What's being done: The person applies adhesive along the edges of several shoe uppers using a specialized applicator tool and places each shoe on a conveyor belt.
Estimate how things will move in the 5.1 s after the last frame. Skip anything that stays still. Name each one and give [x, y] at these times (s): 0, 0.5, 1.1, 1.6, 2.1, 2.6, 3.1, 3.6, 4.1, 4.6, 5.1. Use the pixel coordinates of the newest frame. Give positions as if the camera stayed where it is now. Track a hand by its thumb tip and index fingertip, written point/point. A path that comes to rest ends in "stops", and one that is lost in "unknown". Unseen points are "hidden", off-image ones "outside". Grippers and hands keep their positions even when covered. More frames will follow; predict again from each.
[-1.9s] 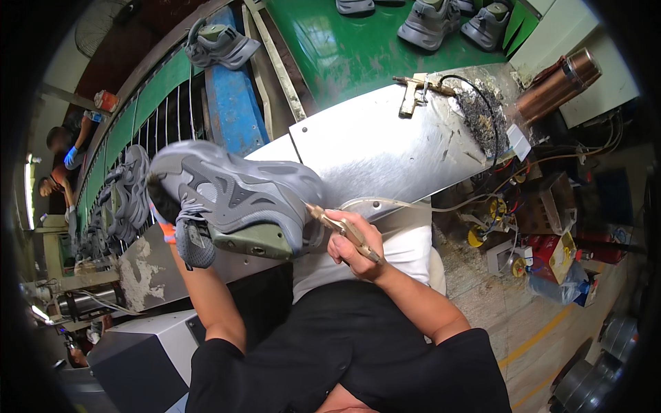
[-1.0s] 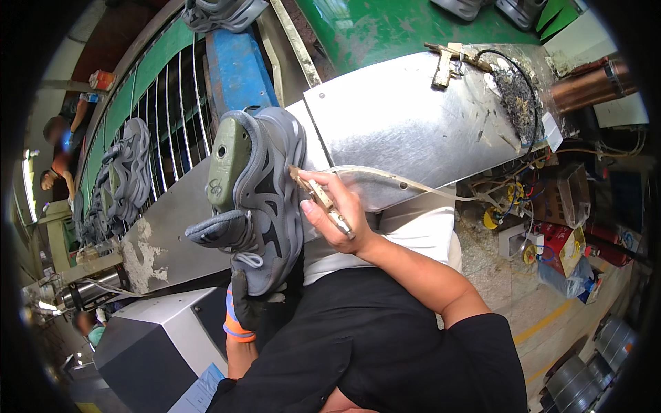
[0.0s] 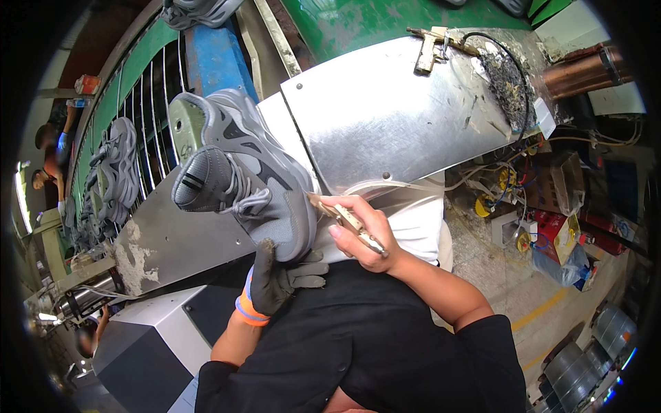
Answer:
brass adhesive applicator gun with hose: [348, 222] [393, 195] [370, 178] [340, 127] [336, 175] [463, 132] [468, 128] [471, 130] [462, 125] [506, 144] [412, 211]
gray sneaker on green last: [243, 176] [250, 172] [240, 177] [239, 178] [254, 187] outside outside outside stops
gray sneaker on green last: [120, 167] [120, 167] [120, 167] [120, 167] [120, 167] [120, 167] [120, 167] [133, 155] [170, 180] [207, 195] [191, 222]
left hand: [258, 241]/[305, 236] [309, 184]/[373, 192] [323, 189]/[344, 162] [228, 266]/[181, 215] [279, 261]/[216, 220] [263, 1]/outside outside [113, 152]/[103, 149] [181, 219]/[168, 211] [260, 197]/[263, 150] [159, 234]/[85, 141]
right hand: [334, 231]/[325, 203] [370, 204]/[364, 180] [352, 181]/[350, 153] [325, 126]/[317, 109] [322, 180]/[312, 151] [453, 135]/[458, 107] [468, 141]/[480, 113] [466, 129]/[474, 106] [453, 120]/[461, 98] [500, 133]/[500, 115] [397, 231]/[389, 171]

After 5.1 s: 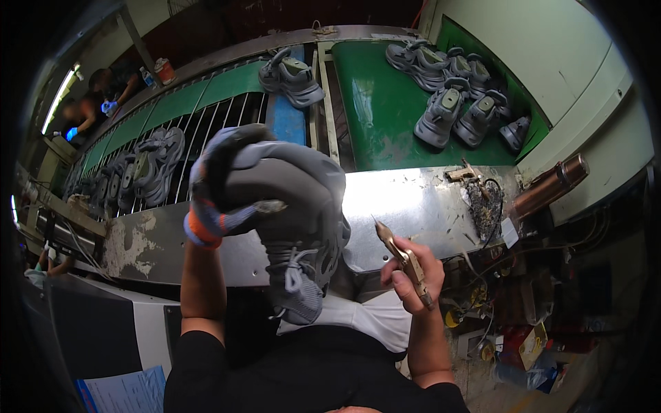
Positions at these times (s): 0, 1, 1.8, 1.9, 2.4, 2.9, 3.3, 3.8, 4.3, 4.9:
brass adhesive applicator gun with hose: [405, 263] [348, 234] [340, 257] [338, 259] [335, 260] [309, 249] [305, 249] [307, 265] [355, 291] [361, 277]
gray sneaker on green last: [287, 217] [277, 195] [263, 200] [258, 200] [240, 218] [227, 240] [244, 250] [249, 245] [258, 249] [267, 252]
left hand: [269, 210]/[252, 125] [244, 142]/[237, 121] [214, 156]/[214, 140] [208, 160]/[209, 145] [177, 194]/[182, 180] [178, 274]/[194, 268] [219, 302]/[241, 306] [234, 293]/[262, 299] [276, 285]/[316, 298] [310, 247]/[351, 263]
right hand: [394, 275]/[396, 239] [338, 239]/[340, 209] [329, 264]/[331, 237] [327, 266]/[328, 240] [325, 265]/[323, 241] [300, 249]/[301, 226] [295, 251]/[297, 229] [295, 267]/[292, 247] [345, 298]/[337, 279] [347, 283]/[351, 256]

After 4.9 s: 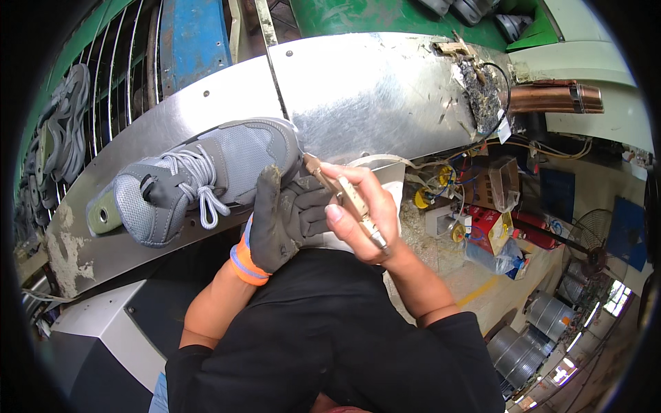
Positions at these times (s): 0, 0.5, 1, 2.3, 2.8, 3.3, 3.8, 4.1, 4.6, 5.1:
brass adhesive applicator gun with hose: [348, 198] [424, 134] [455, 114] [462, 115] [461, 119] [457, 110] [444, 138] [465, 173] [371, 70] [351, 140]
gray sneaker on green last: [201, 181] [204, 165] [184, 141] outside stops
gray sneaker on green last: [67, 124] [67, 124] [67, 124] [74, 106] [141, 164] [163, 180] [225, 185] [193, 184] [197, 87] [213, 85]
left hand: [262, 164]/[324, 171] [130, 266]/[101, 214] [134, 217]/[111, 183] [72, 95]/[60, 98] [204, 210]/[186, 171] [206, 158]/[184, 75] unknown
right hand: [328, 210]/[328, 166] [416, 136]/[411, 109] [454, 110]/[450, 90] [465, 106]/[466, 88] [463, 110]/[464, 90] [455, 107]/[458, 90] [445, 131]/[447, 108] [427, 202]/[439, 105] [334, 99]/[325, 12] [329, 160]/[326, 101]

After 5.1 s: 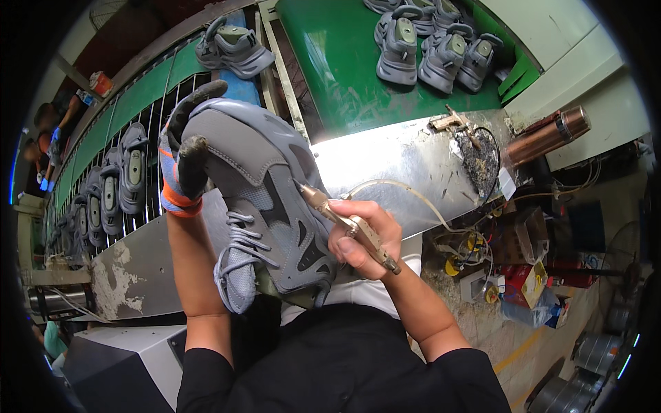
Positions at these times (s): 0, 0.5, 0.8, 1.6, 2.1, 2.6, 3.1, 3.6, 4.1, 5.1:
brass adhesive applicator gun with hose: [351, 227] [360, 249] [367, 263] [325, 239] [328, 247] [332, 253] [364, 271] [403, 268] [387, 277] [445, 199]
gray sneaker on green last: [263, 201] [266, 202] [268, 213] [241, 239] [261, 236] [275, 224] [291, 222] [314, 222] [311, 219] [309, 127]
left hand: [206, 134]/[211, 90] [184, 136]/[195, 108] [177, 156]/[188, 130] [181, 290]/[195, 276] [232, 310]/[243, 299] [260, 298]/[282, 294] [288, 282]/[321, 291] [340, 254]/[369, 263] [360, 239]/[385, 246] [229, 164]/[225, 144]
right hand: [339, 241]/[332, 203] [350, 262]/[341, 230] [357, 274]/[350, 245] [314, 243]/[311, 217] [316, 249]/[316, 221] [320, 258]/[319, 230] [356, 279]/[349, 254] [389, 275]/[383, 255] [373, 281]/[384, 252] [439, 201]/[442, 182]

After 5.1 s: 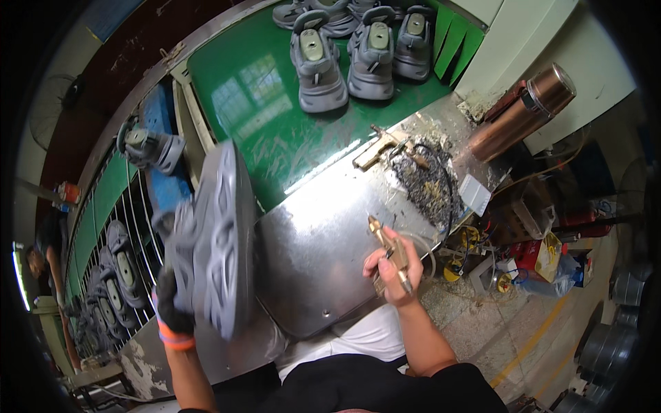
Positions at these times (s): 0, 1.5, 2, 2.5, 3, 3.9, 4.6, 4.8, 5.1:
brass adhesive applicator gun with hose: [390, 251] [407, 245] [396, 236] [432, 233] [247, 398] [301, 344] [292, 339] [277, 341] [274, 346]
gray sneaker on green last: [212, 240] [264, 48] stops
gray sneaker on green last: [125, 263] [183, 327] [219, 341] [207, 404] [188, 396] [216, 303] [210, 320] [209, 326] [223, 336]
left hand: [172, 287]/[166, 265] [226, 362]/[219, 352] [287, 321]/[280, 284] [185, 389]/[116, 335] [180, 360]/[119, 300] [146, 278]/[140, 244] [167, 337]/[156, 320] [176, 365]/[181, 349] [213, 393]/[221, 378]
right hand: [381, 259]/[386, 228] [400, 242]/[406, 208] [388, 241]/[392, 208] [430, 217]/[433, 198] [246, 406]/[205, 371] [295, 349]/[280, 330] [284, 348]/[273, 326] [267, 348]/[256, 324] [266, 351]/[256, 328]

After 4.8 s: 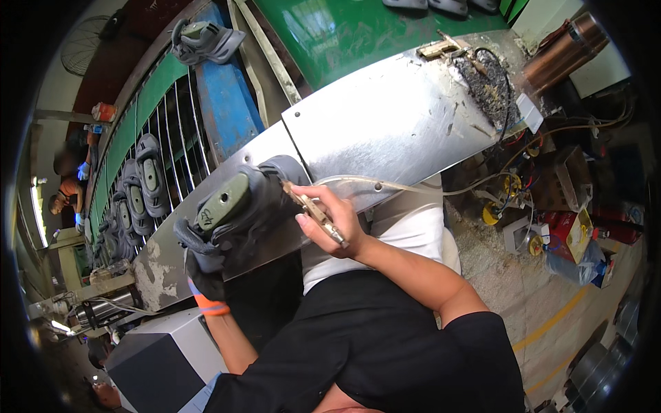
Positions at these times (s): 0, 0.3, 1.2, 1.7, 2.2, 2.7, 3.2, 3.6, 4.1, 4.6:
brass adhesive applicator gun with hose: [317, 213] [312, 220] [320, 229] [351, 240] [379, 218] [370, 192] [460, 124] [460, 126] [478, 135] [483, 119]
gray sneaker on green last: [238, 212] [251, 223] [254, 199] [259, 196] [262, 188] [258, 191] [248, 190] [264, 59] outside outside
gray sneaker on green last: [151, 176] [151, 176] [151, 176] [151, 176] [151, 176] [151, 176] [151, 176] [151, 176] [151, 176] [169, 155]
left hand: [189, 254]/[199, 237] [223, 287]/[237, 273] [249, 264]/[281, 254] [271, 249]/[314, 244] [304, 197]/[364, 199] [323, 177]/[358, 178] [212, 259]/[188, 220] [225, 92]/[222, 69] [293, 34]/[275, 14] [175, 129]/[164, 134]
right hand: [303, 220]/[298, 189] [300, 226]/[296, 196] [308, 235]/[303, 205] [341, 249]/[333, 219] [359, 227]/[358, 196] [356, 205]/[351, 173] [454, 120]/[454, 98] [450, 127]/[454, 102] [471, 125]/[479, 104] [473, 111]/[481, 88]

